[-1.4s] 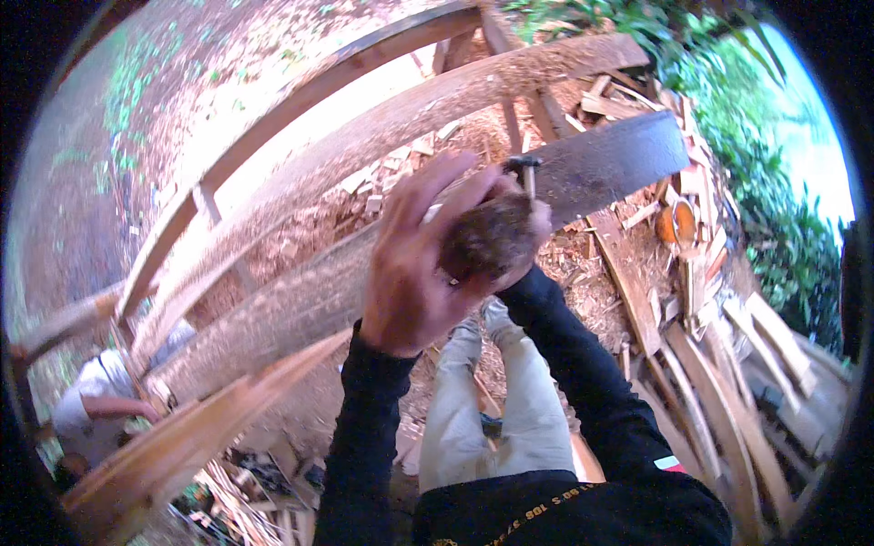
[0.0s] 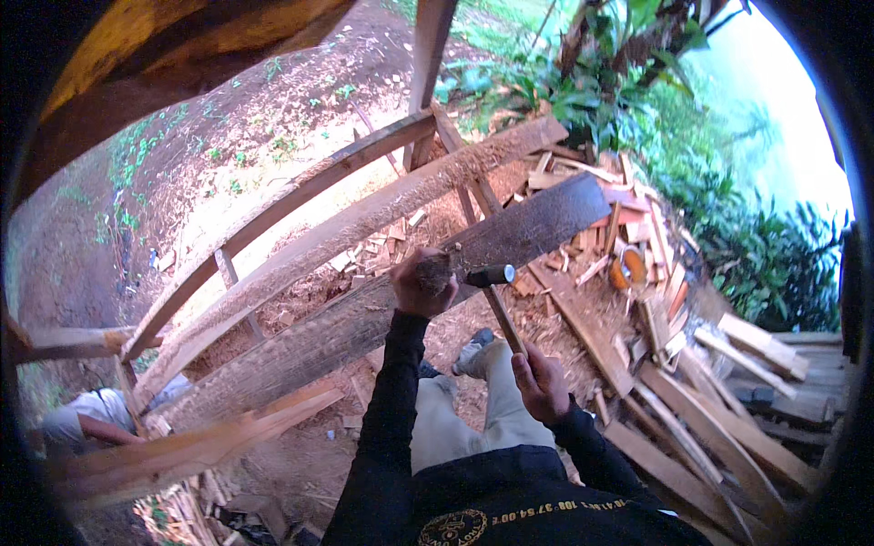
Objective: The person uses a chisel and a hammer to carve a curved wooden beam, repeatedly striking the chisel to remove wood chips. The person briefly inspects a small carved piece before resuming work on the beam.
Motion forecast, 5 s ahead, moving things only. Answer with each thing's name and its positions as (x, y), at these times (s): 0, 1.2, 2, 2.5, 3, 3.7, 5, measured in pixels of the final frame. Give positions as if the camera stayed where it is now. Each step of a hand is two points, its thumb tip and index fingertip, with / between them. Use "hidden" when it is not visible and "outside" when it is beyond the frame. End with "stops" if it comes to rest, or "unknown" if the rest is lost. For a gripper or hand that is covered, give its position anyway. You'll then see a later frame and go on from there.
hammer with wooden handle: (501, 311) (577, 272) (599, 286) (541, 294) (578, 285) (581, 277) (588, 278)
wide chisel with wooden handle: (434, 273) (444, 268) (441, 275) (440, 277) (447, 282) (445, 282) (453, 283)
left hand: (450, 274)/(442, 257) (476, 268)/(461, 250) (475, 274)/(458, 255) (475, 277)/(459, 263) (484, 279)/(468, 268) (481, 283)/(466, 270) (487, 283)/(473, 274)
right hand: (516, 355)/(515, 365) (558, 337)/(569, 352) (577, 344)/(572, 346) (551, 337)/(563, 352) (572, 333)/(569, 356) (577, 324)/(575, 347) (583, 326)/(577, 347)

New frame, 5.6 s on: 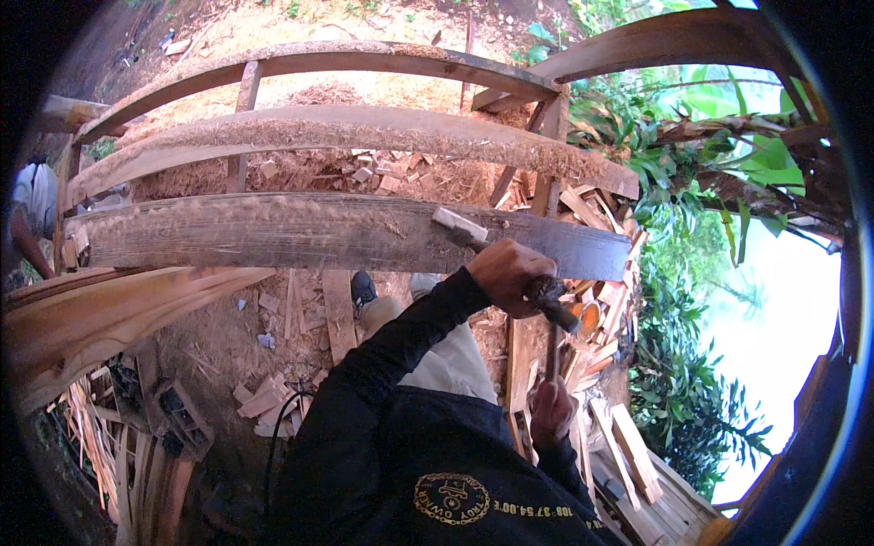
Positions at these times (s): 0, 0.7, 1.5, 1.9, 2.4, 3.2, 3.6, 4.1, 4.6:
hammer with wooden handle: (553, 347) (602, 366) (648, 392) (645, 390) (645, 391) (643, 390) (642, 389) (610, 418) (623, 402)
left hand: (541, 299)/(539, 282) (538, 294)/(539, 277) (537, 303)/(536, 287) (541, 302)/(540, 287) (544, 304)/(553, 295) (540, 308)/(540, 290) (539, 305)/(540, 289) (539, 305)/(546, 291) (539, 297)/(539, 285)
right hand: (542, 382)/(540, 398) (562, 395)/(556, 398) (606, 415)/(582, 408) (605, 414)/(583, 407) (606, 416)/(582, 407) (605, 415)/(583, 410) (606, 416)/(582, 409) (564, 419)/(560, 411) (565, 402)/(555, 404)

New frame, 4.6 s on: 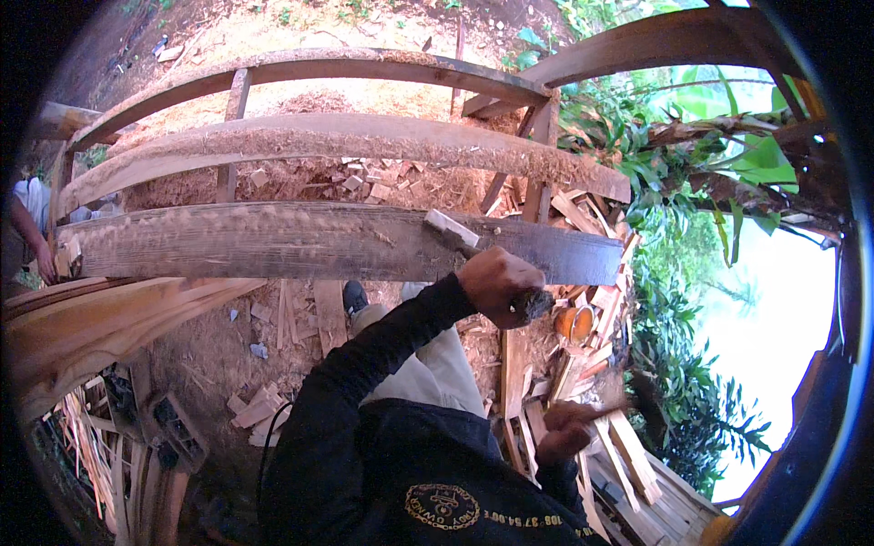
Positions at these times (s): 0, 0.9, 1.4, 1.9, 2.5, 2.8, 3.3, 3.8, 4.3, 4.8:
hammer with wooden handle: (619, 407) (597, 349) (599, 359) (655, 400) (488, 219) (469, 219) (472, 214) (467, 212) (473, 224) (473, 228)
wide chisel with wooden handle: (498, 276) (498, 268) (495, 258) (501, 273) (432, 331) (398, 330) (385, 302) (463, 265) (467, 263) (465, 270)
small pale wooden block: (452, 228) (452, 228) (452, 228) (452, 228) (458, 224) (443, 240) (450, 244) (456, 246) stops
left hand: (531, 304)/(530, 291) (526, 295)/(530, 280) (522, 288)/(531, 268) (536, 309)/(530, 295) (459, 357)/(463, 330) (426, 353)/(424, 325) (398, 306)/(376, 299) (462, 298)/(438, 279) (463, 299)/(448, 276) (463, 317)/(451, 291)
right hand: (559, 409)/(549, 410) (575, 384)/(564, 393) (579, 385)/(571, 386) (613, 416)/(598, 400) (470, 248)/(485, 240) (455, 262)/(468, 262) (458, 256)/(470, 251) (453, 254)/(466, 255) (455, 260)/(465, 254) (453, 270)/(464, 266)

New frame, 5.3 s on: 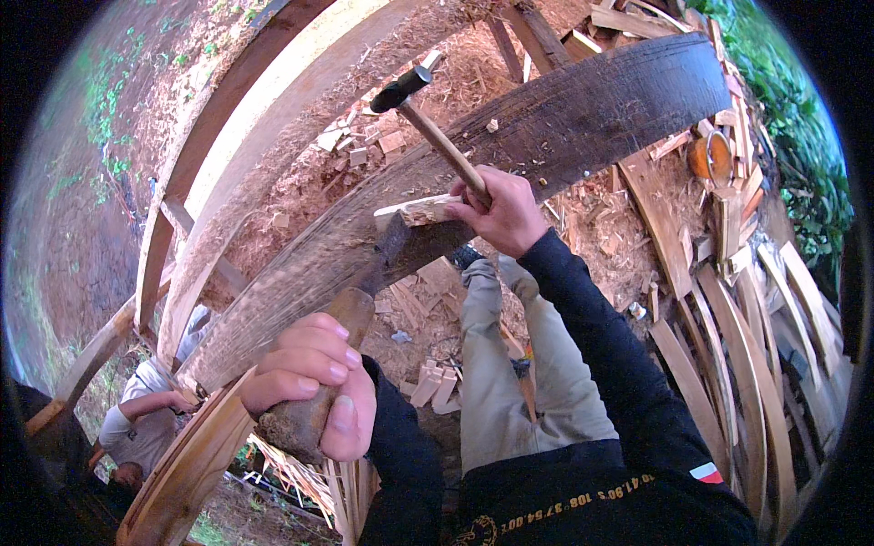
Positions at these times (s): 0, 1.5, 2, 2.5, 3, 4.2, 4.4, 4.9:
hammer with wooden handle: (436, 138) (434, 138) (431, 135) (427, 147) (343, 146) (465, 165) stops
wide chisel with wooden handle: (347, 317) (336, 297) (316, 297) (302, 296) (364, 341) (449, 318) (440, 316) (432, 313)
small pale wooden block: (419, 212) (423, 210) (424, 210) (429, 210) (406, 197) (397, 185) stops
left hand: (341, 410)/(297, 387) (305, 402)/(268, 369) (268, 393)/(244, 362) (249, 384)/(228, 356) (389, 423)/(317, 408) (524, 365)/(511, 360) (513, 368)/(500, 362) (507, 368)/(490, 362)
right hand: (454, 208)/(462, 193) (454, 207)/(464, 194) (452, 205)/(460, 192) (455, 217)/(464, 198) (422, 167)/(406, 158) (441, 218)/(443, 209) (434, 224)/(450, 222) (441, 226)/(441, 212)

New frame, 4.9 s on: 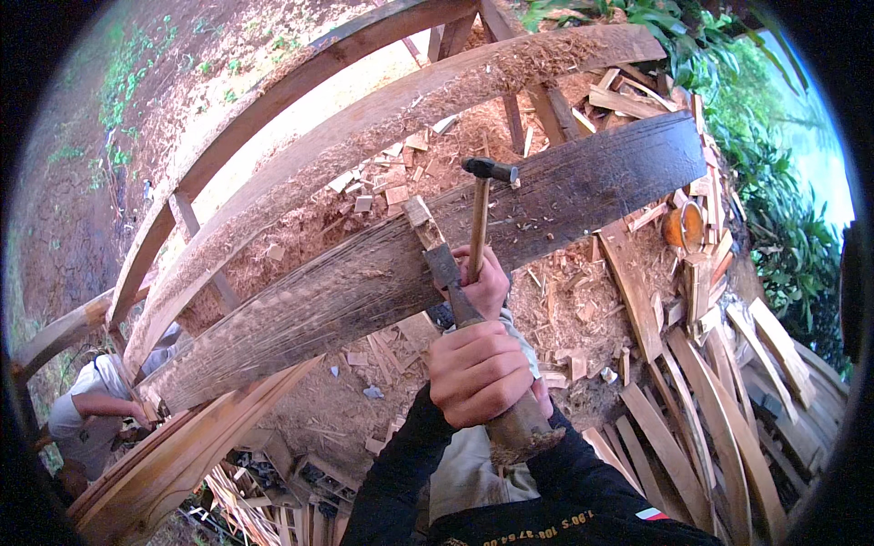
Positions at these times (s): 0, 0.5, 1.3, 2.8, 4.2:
hammer with wooden handle: (479, 218) (477, 213) (618, 496) (579, 430) (544, 245)
wide chisel with wooden handle: (472, 328) (477, 331) (474, 345) (456, 335) (484, 353)
left hand: (535, 381)/(528, 369) (539, 376)/(532, 369) (523, 364)/(513, 356) (515, 355)/(495, 346) (526, 397)/(529, 379)
right hand: (454, 270)/(458, 256) (459, 269)/(463, 255) (554, 469)/(568, 459) (565, 475)/(574, 460) (510, 303)/(521, 298)

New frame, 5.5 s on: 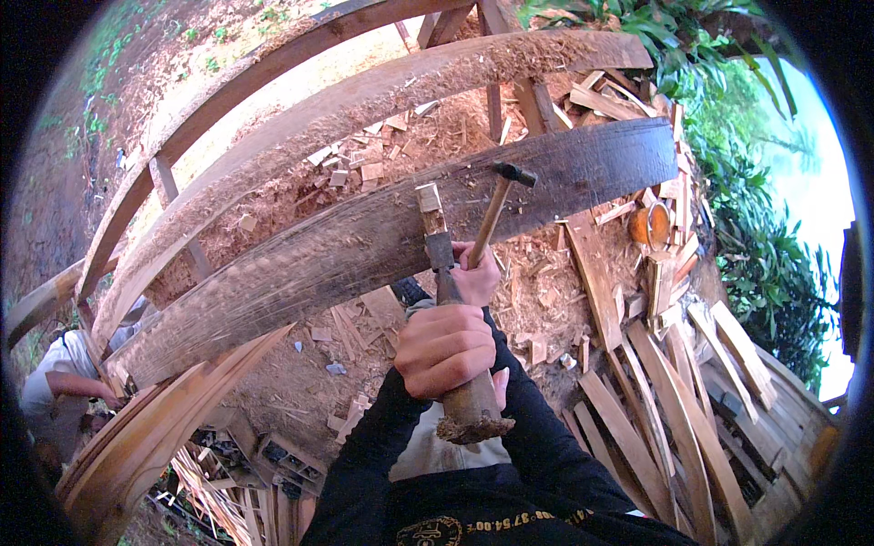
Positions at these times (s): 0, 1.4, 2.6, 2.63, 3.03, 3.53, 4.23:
hammer with wooden handle: (493, 212) (497, 211) (570, 318) (580, 329) (603, 519) (610, 520) (585, 432)
wide chisel with wooden handle: (452, 317) (467, 313) (473, 316) stops
left hand: (507, 362)/(493, 353) (512, 362)/(512, 343) (528, 347)/(516, 333) (529, 348)/(518, 334) (526, 337)/(513, 323) (521, 339)/(510, 326) (523, 345)/(515, 330)
right hand: (453, 256)/(455, 254) (454, 264)/(463, 263) (531, 354)/(534, 363) (542, 365)/(542, 375) (543, 470)/(547, 453) (530, 460)/(541, 449) (556, 455)/(551, 447)

